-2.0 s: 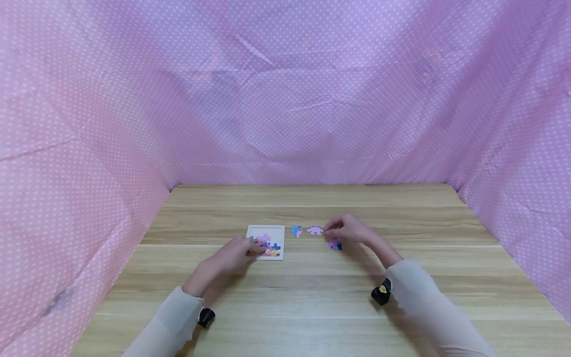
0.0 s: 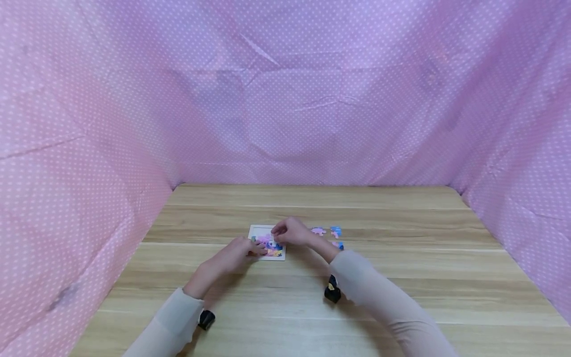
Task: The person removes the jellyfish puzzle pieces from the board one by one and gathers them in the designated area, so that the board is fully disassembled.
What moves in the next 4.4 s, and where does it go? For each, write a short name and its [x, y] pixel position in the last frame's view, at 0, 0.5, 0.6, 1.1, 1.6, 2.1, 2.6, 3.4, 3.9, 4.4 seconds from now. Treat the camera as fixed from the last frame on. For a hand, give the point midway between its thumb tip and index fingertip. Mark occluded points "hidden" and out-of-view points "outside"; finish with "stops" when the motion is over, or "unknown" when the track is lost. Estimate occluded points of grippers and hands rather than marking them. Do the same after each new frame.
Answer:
pink and purple jellyfish face puzzle piece: [268, 241] [267, 241] [267, 240] [268, 239] [268, 237] [272, 237] [287, 234] [312, 238] [318, 243] [319, 245]
right hand: [271, 239] [265, 242] [264, 242] [264, 242] [266, 239] [270, 232] [286, 229] [314, 234] [320, 240] [320, 242]

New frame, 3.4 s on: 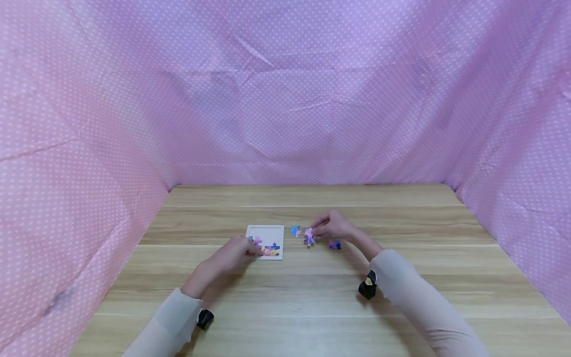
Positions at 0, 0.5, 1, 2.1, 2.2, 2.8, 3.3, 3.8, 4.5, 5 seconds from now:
right hand: [310, 233] [316, 239] [316, 241] [294, 235] [290, 236] [269, 238] [257, 237] [253, 238] stops

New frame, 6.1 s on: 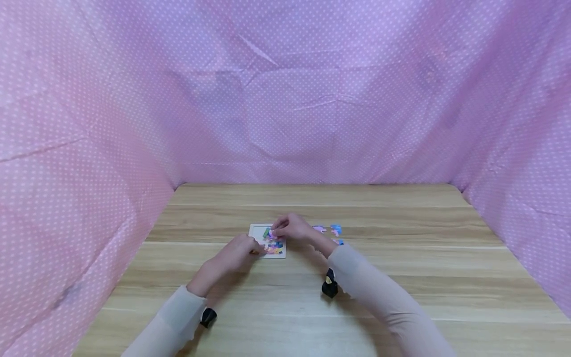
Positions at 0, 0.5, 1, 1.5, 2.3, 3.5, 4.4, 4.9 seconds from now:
green and pink puzzle piece: [270, 234] [282, 235] [294, 239] [302, 243] stops
right hand: [269, 235] [283, 234] [294, 237] [301, 240] [302, 243] [285, 238] [275, 247] [276, 250]

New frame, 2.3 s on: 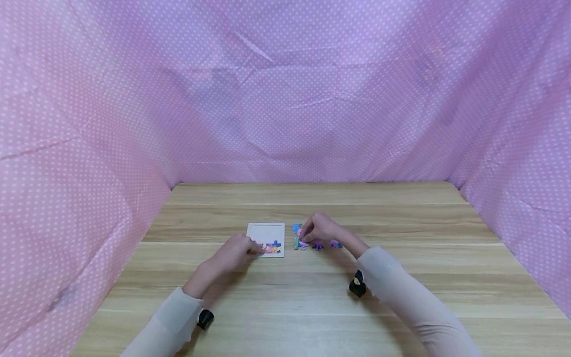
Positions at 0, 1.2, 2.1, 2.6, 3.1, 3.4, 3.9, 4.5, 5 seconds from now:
yellow and dark blue corner puzzle piece: [276, 248] [276, 248] [276, 248] [276, 247] [276, 247] [280, 245] [294, 245] [310, 250] [325, 256]
right hand: [300, 242] [283, 237] [273, 246] [274, 249] [274, 244] [278, 241] [293, 241] [310, 244] [326, 250]

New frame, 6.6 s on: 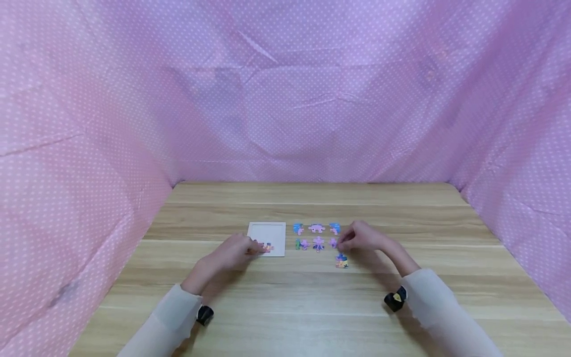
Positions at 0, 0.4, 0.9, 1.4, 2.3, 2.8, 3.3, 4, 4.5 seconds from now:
pink and orange edge puzzle piece: [267, 247] [267, 247] [267, 247] [267, 247] [266, 249] [266, 246] [265, 244] [270, 241] [286, 244]
right hand: [338, 249] [326, 240] [307, 236] [291, 242] [265, 247] [263, 249] [263, 248] [268, 243] [285, 243]

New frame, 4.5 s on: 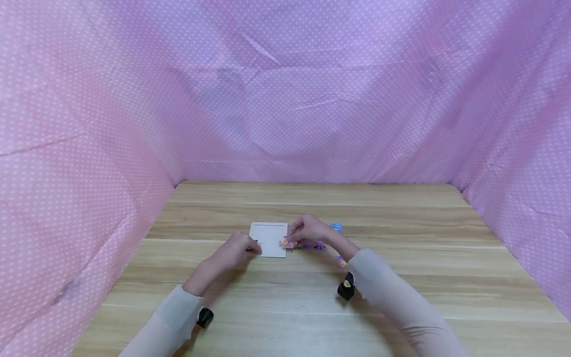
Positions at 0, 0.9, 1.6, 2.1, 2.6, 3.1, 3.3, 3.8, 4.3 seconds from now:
pink and orange edge puzzle piece: [287, 243] [308, 252] [319, 259] stops
right hand: [286, 242] [310, 251] [321, 259] [320, 253] [305, 245] [281, 240] [271, 239] [252, 242] [256, 246]

